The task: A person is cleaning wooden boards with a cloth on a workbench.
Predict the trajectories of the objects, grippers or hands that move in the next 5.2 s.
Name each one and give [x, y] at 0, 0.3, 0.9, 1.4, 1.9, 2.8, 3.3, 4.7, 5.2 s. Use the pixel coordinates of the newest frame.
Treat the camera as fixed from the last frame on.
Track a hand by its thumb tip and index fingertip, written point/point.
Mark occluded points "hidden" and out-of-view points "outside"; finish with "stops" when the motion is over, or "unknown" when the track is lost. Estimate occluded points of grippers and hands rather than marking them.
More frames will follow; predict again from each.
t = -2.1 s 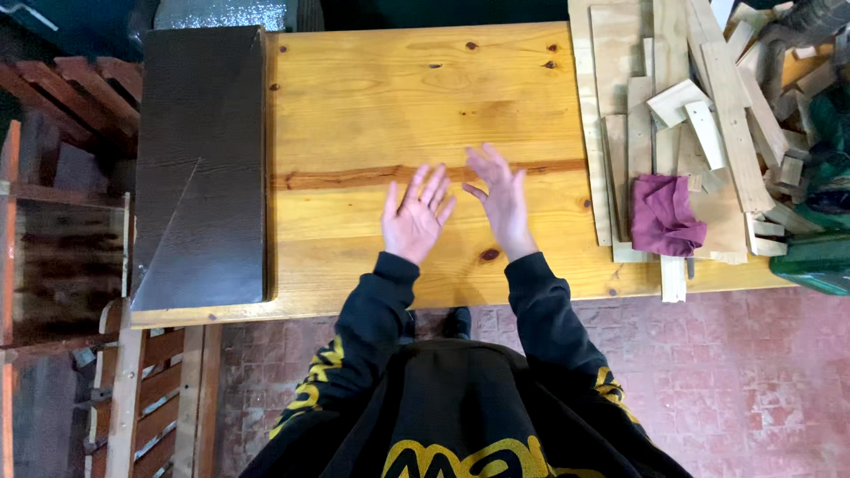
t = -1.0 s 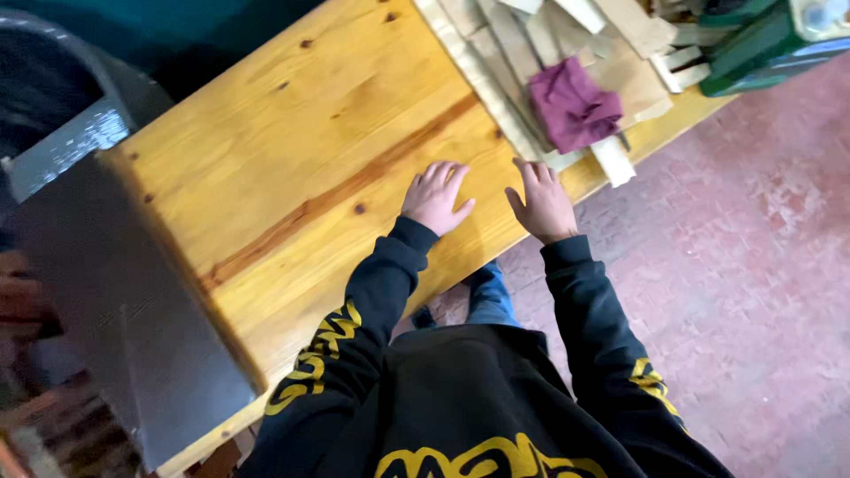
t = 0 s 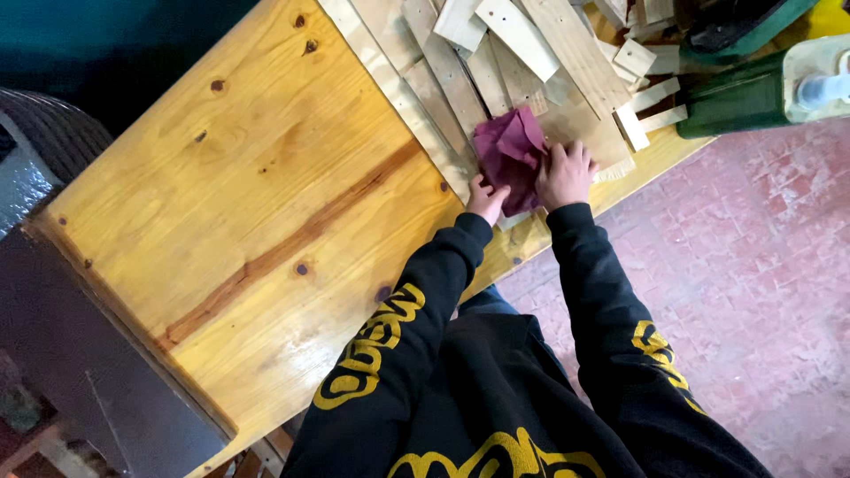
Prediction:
magenta cloth: [511, 159] [514, 170] [379, 306] [190, 437] [161, 428] [149, 448] [157, 452] [163, 440] [152, 443]
left hand: [509, 184]/[480, 175] [510, 176]/[487, 183] [373, 306]/[373, 289] [202, 428]/[206, 403] [172, 408]/[159, 406] [210, 450]/[194, 448] outside/[155, 474] [158, 468]/[146, 465] outside/[145, 459]
right hand: [540, 158]/[552, 158] [519, 145]/[523, 152] [422, 255]/[427, 241] [185, 422]/[196, 390] [138, 453]/[163, 400] [184, 474]/[164, 466] [187, 474]/[169, 463] [202, 454]/[173, 453] [188, 455]/[158, 463]

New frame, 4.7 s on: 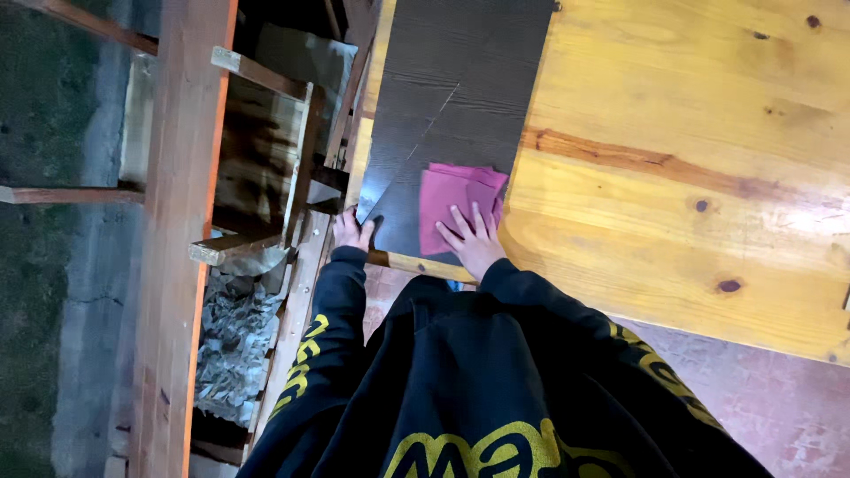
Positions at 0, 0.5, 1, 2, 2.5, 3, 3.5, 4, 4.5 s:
magenta cloth: [460, 206] [461, 200] [445, 197] [421, 202] [407, 213] [386, 219] [388, 210] [426, 190] [416, 198]
left hand: [376, 217]/[354, 202] [337, 203]/[350, 194] [359, 208]/[360, 201] [353, 205]/[352, 197] [321, 202]/[353, 192] [301, 218]/[334, 196] [294, 230]/[330, 204] [344, 198]/[351, 210] [363, 195]/[355, 199]
right hand: [450, 249]/[436, 223] [451, 238]/[422, 219] [432, 239]/[405, 222] [437, 236]/[411, 214] [417, 265]/[402, 231] [400, 260]/[379, 240] [406, 253]/[375, 224] [434, 231]/[406, 204] [405, 230]/[415, 207]

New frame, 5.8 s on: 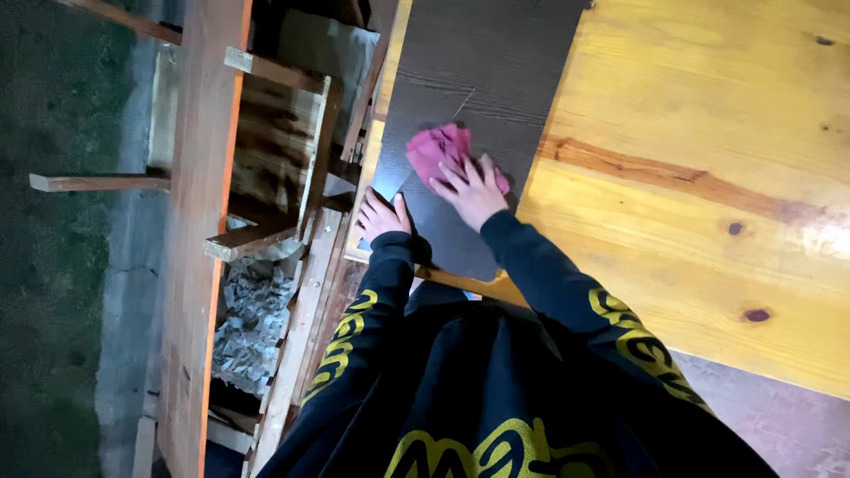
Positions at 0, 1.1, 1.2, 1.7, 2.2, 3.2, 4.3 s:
magenta cloth: [445, 157] [446, 149] [460, 134] [467, 124] [474, 124] [504, 142] [499, 113]
left hand: [400, 193]/[365, 186] [402, 195]/[365, 186] [402, 194]/[365, 186] [403, 194]/[365, 186] [403, 195]/[365, 188] [401, 194]/[364, 185] [466, 156]/[458, 134]
right hand: [450, 198]/[434, 179] [453, 189]/[442, 163] [454, 182]/[452, 150] [468, 167]/[460, 143] [476, 171]/[465, 139] [476, 178]/[490, 144] [488, 170]/[475, 130]

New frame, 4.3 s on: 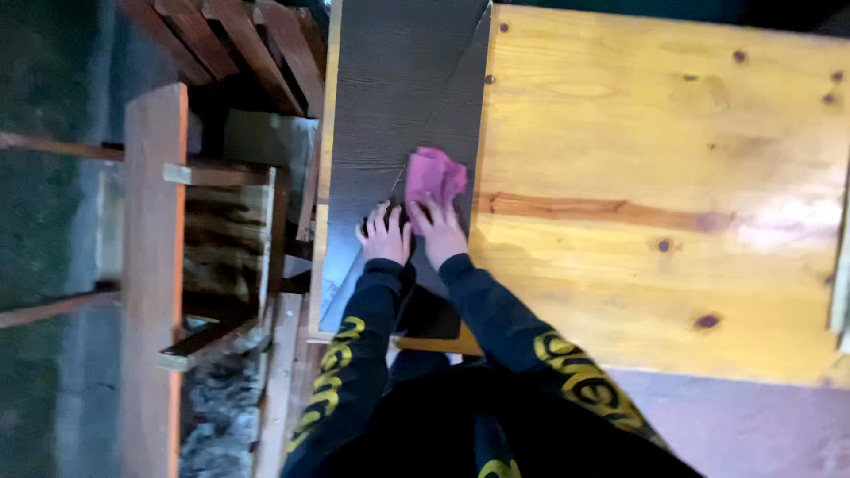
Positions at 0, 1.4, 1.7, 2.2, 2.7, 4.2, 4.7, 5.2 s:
magenta cloth: [434, 183] [446, 141] [469, 131] [469, 107] [478, 97] [488, 56] [483, 53] [487, 47]
left hand: [411, 225]/[400, 207] [413, 198]/[394, 180] [413, 196]/[395, 180] [415, 195]/[396, 179] [414, 196]/[395, 180] [410, 193]/[391, 181] stops
right hand: [434, 234]/[415, 201] [441, 191]/[428, 155] [460, 181]/[449, 146] [462, 156]/[453, 127] [469, 149]/[464, 121] [486, 105]/[474, 81] [481, 102]/[468, 73] [487, 99]/[473, 76]

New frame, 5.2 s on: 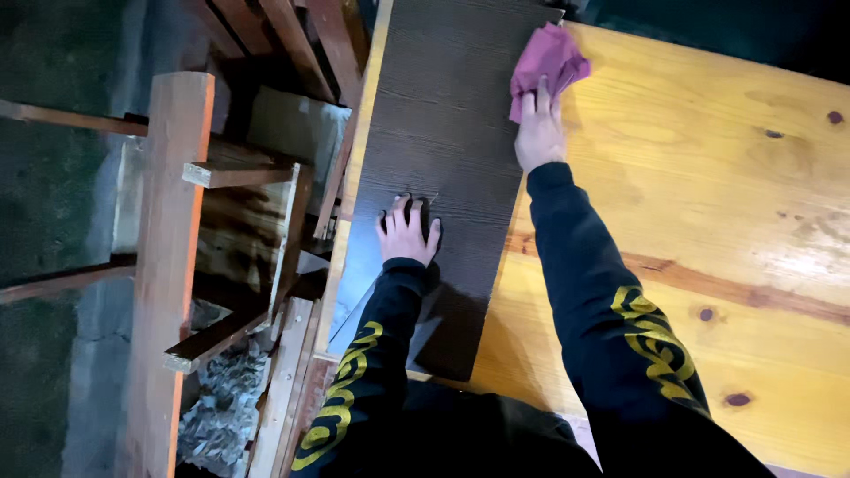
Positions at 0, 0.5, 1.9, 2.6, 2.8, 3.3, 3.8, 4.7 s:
magenta cloth: [547, 68] [554, 68] [550, 132] [571, 370] [618, 370] [776, 413] [847, 428] outside
left hand: [437, 221]/[418, 205] [436, 221]/[417, 205] [448, 225]/[427, 198] [556, 356]/[558, 338] [610, 366]/[613, 346] [784, 410]/[778, 390] outside [838, 318]/[820, 318]
right hand: [538, 126]/[527, 98] [543, 128]/[533, 97] [538, 191]/[546, 145] [653, 446]/[646, 406] [696, 430]/[722, 418] outside outside outside

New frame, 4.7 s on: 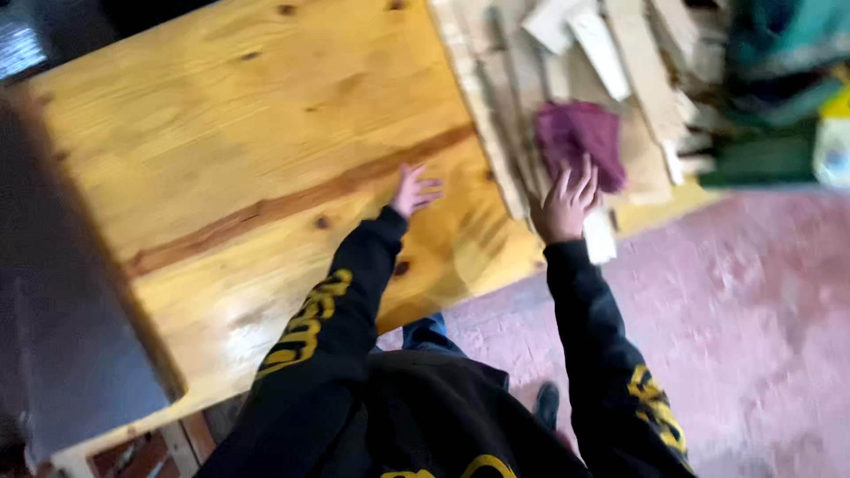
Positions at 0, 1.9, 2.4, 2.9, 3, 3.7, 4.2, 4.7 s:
dark brown triangular board: [73, 325] [80, 325] [31, 340] [214, 312] [240, 303] [369, 218] [392, 197] [397, 195]
left hand: [405, 160]/[427, 163] [71, 427]/[89, 444] outside [200, 238]/[230, 228] [222, 226]/[245, 223] [301, 174]/[303, 184] [355, 174]/[325, 188] [364, 178]/[333, 189]
right hand: [530, 199]/[559, 165] [120, 305]/[153, 307] [107, 276]/[134, 287] [173, 292]/[189, 287] [218, 276]/[234, 275] [469, 291]/[464, 285] [490, 259]/[490, 253] [486, 259]/[485, 263]

